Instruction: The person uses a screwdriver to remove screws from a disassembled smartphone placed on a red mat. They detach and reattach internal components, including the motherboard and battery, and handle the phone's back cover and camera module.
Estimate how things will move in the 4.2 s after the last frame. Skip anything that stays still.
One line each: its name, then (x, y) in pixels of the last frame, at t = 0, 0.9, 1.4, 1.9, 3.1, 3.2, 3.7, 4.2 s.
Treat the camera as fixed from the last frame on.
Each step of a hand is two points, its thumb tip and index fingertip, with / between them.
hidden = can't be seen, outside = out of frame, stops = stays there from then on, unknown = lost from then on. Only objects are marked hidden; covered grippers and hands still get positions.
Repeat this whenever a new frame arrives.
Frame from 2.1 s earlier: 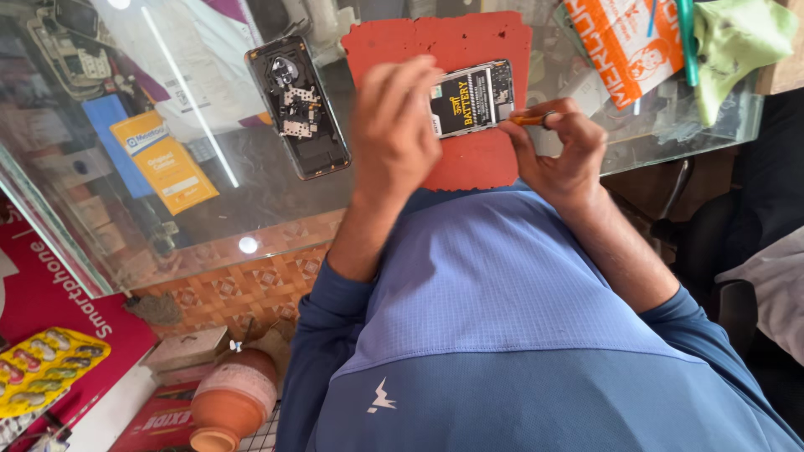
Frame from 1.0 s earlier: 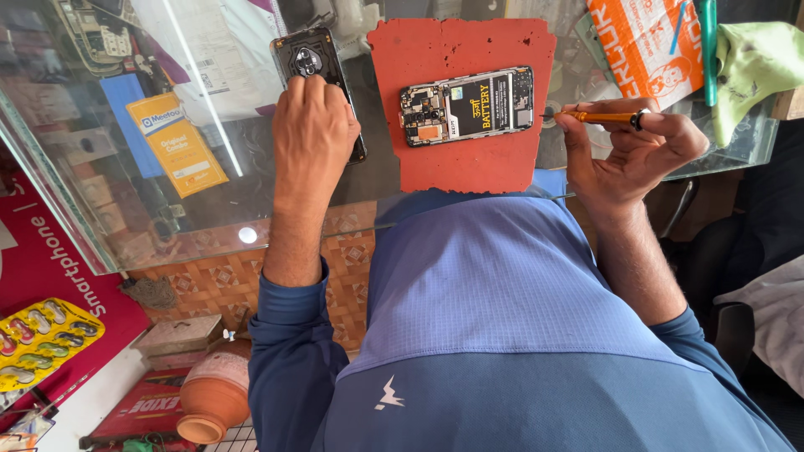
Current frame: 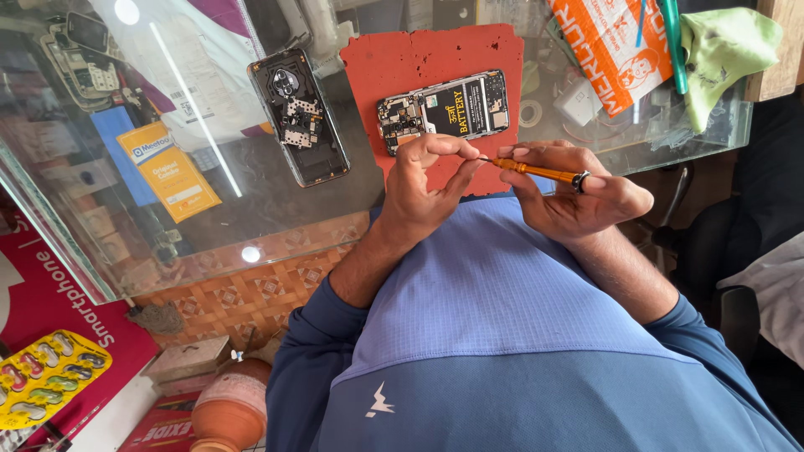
orange precision screwdriver: (538, 171) (528, 66) (521, 68) (523, 59) (512, 63) (518, 66) (513, 66) (559, 63)
opened smartphone with exposed battery: (442, 112) (481, 109) (485, 107) (466, 113) (471, 111) stops
left hand: (476, 161)/(448, 143) (475, 90)/(489, 45) (474, 91)/(487, 50) (454, 104)/(450, 64) (506, 143)/(479, 66) stops
right hand: (506, 169)/(581, 177) (525, 73)/(555, 57) (520, 79)/(546, 66) (495, 80)/(549, 49) (499, 91)/(540, 67) (501, 69)/(545, 48) (511, 80)/(541, 58) (543, 74)/(594, 55)

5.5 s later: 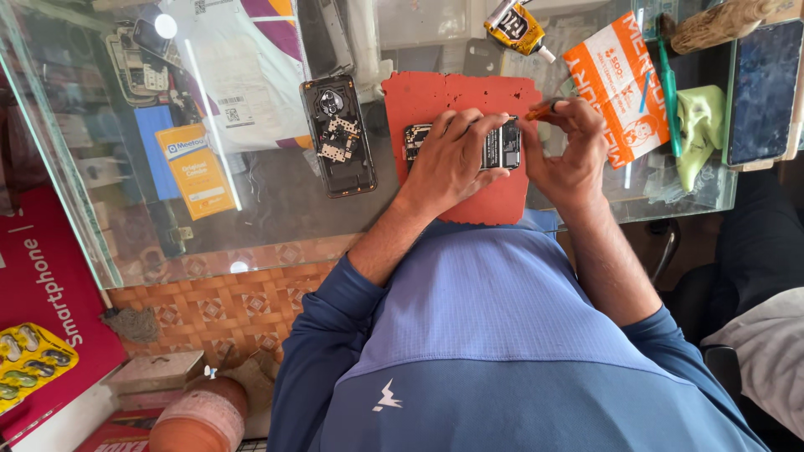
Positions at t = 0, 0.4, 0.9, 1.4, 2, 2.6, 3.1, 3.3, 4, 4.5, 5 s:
orange precision screwdriver: (538, 113) (554, 111) (569, 120) (538, 113) (522, 109) (523, 114) (540, 115) (545, 114) (534, 108) (520, 123) (511, 126)
opened smartphone with exposed battery: (490, 144) (493, 142) (495, 143) (472, 141) (452, 140) (456, 140) (461, 143) (465, 140) (463, 123) stops
red work mat: (460, 148) (460, 148) (460, 148) (448, 146) (434, 144) (440, 127) stops
left hand: (506, 179)/(498, 117) (513, 175)/(505, 112) (510, 173)/(507, 111) (488, 172)/(479, 111) (469, 168)/(456, 111) (470, 167)/(459, 109) (474, 171)/(469, 112) (476, 170)/(474, 108) (473, 153)/(474, 122) (469, 151)/(469, 123) (468, 149)/(468, 121)
right hand: (525, 126)/(563, 108) (536, 121)/(582, 109) (552, 130)/(601, 119) (534, 118)/(589, 97) (527, 116)/(582, 90) (523, 123)/(572, 100) (526, 129)/(575, 99) (525, 128)/(572, 97) (506, 131)/(542, 121) (504, 150)/(538, 142) (497, 149)/(523, 146)

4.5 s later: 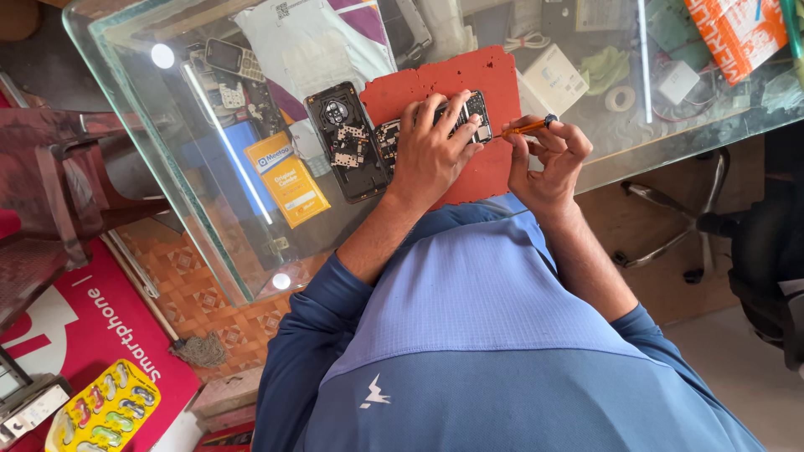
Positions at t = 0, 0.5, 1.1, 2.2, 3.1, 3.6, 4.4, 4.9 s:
orange precision screwdriver: (525, 127) (516, 132) (516, 132) (551, 72) (578, 51) stops
opened smartphone with exposed battery: (461, 121) (462, 121) (459, 121) (453, 125) (423, 139) (441, 145) (428, 138) (428, 138)
black motherboard cover plate: (349, 147) (349, 147) (349, 147) (349, 147) (345, 146) (349, 164) (397, 163) (415, 142)
left hand: (480, 146)/(475, 118) (478, 145)/(473, 116) (478, 144)/(470, 118) (458, 144)/(458, 113) (354, 166)/(323, 135) (334, 165)/(328, 154) (364, 170)/(356, 144) (377, 163)/(375, 143)
right hand: (516, 138)/(550, 127) (509, 138)/(535, 134) (510, 137)/(540, 133) (539, 89)/(570, 47) (465, 160)/(454, 92) (464, 167)/(465, 102) (411, 201)/(397, 149) (411, 177)/(407, 139)

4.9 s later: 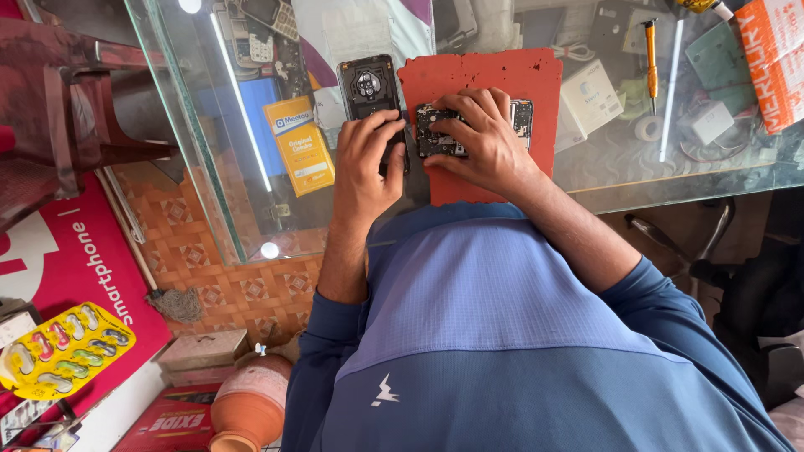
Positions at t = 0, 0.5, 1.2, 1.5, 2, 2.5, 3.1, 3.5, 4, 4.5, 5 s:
left hand: (398, 144)/(400, 123) (331, 139)/(339, 128) (418, 154)/(416, 111) (421, 160)/(418, 114) (425, 156)/(422, 112) (423, 154)/(423, 110) (419, 134)/(408, 130) (419, 143)/(419, 132) (393, 136)/(387, 133) (423, 170)/(420, 122) (431, 170)/(433, 125)
right hand: (428, 165)/(433, 125) (437, 152)/(436, 108) (439, 157)/(438, 110) (437, 159)/(437, 105) (439, 159)/(436, 108) (441, 158)/(438, 108) (447, 146)/(448, 107) (435, 153)/(435, 110) (439, 162)/(430, 129) (434, 172)/(440, 109) (458, 166)/(462, 107)

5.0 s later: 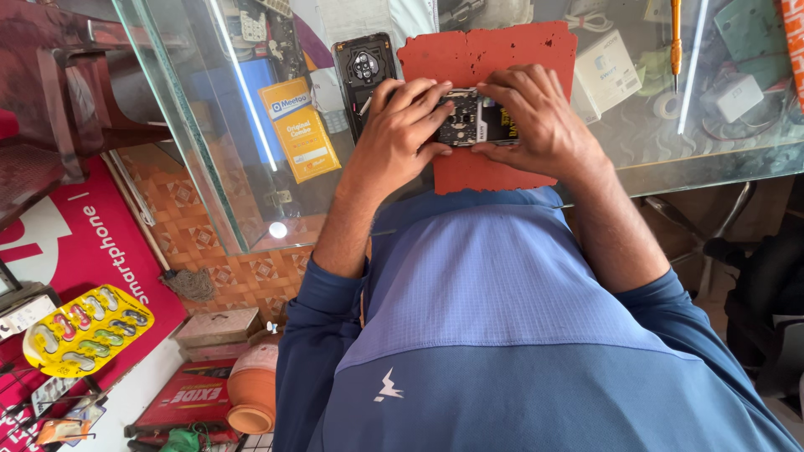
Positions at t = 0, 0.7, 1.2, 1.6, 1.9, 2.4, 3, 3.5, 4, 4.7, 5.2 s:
black motherboard cover plate: (459, 119) (467, 116) (467, 117) (468, 116) (467, 117) (467, 117) (511, 82) (592, 81) (504, 98) (468, 116) (469, 118)
left hand: (448, 154)/(450, 106) (452, 134)/(451, 105) (455, 137)/(450, 100) (457, 136)/(457, 101) (436, 118)/(434, 84) (430, 120)/(435, 108) (440, 115)/(435, 113) (447, 108)/(438, 110) (441, 106)/(435, 105) (442, 118)/(446, 101) (454, 136)/(453, 100)
right hand: (477, 150)/(483, 85) (469, 135)/(470, 94) (468, 141)/(473, 96) (470, 140)/(471, 95) (474, 150)/(475, 95) (477, 146)/(476, 93) (517, 116)/(527, 62) (631, 101)/(555, 81) (510, 132)/(515, 74) (475, 148)/(469, 112) (472, 143)/(472, 100)

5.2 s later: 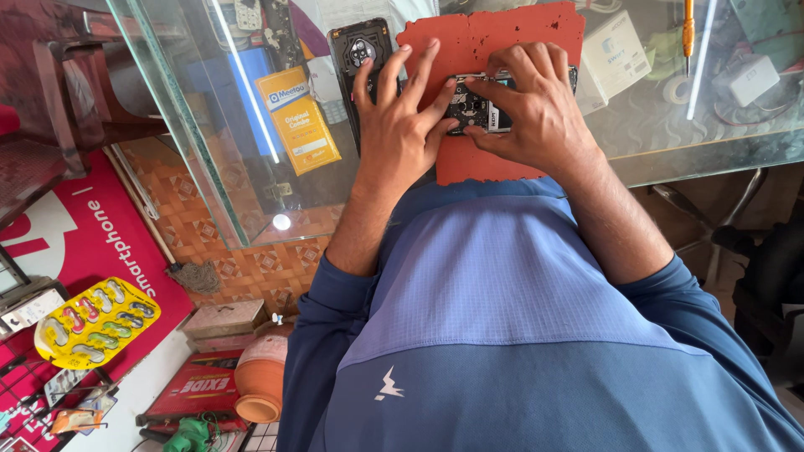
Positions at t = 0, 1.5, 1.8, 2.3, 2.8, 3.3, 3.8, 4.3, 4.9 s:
black motherboard cover plate: (469, 105) (467, 105) (468, 105) (467, 103) (466, 104) (468, 104) (469, 104) (566, 50) (554, 71)
left hand: (454, 124)/(452, 87) (451, 119)/(462, 89) (456, 121)/(467, 90) (450, 119)/(471, 84) (434, 109)/(448, 73) (449, 119)/(450, 106) (428, 112)/(436, 95) (443, 102)/(442, 92) (444, 102)/(438, 111)
right hand: (472, 131)/(472, 86) (479, 126)/(476, 86) (482, 129)/(479, 84) (486, 127)/(481, 86) (486, 127)/(481, 84) (473, 126)/(470, 86) (468, 138)/(474, 80) (583, 71)/(562, 31) (576, 91)/(550, 50)

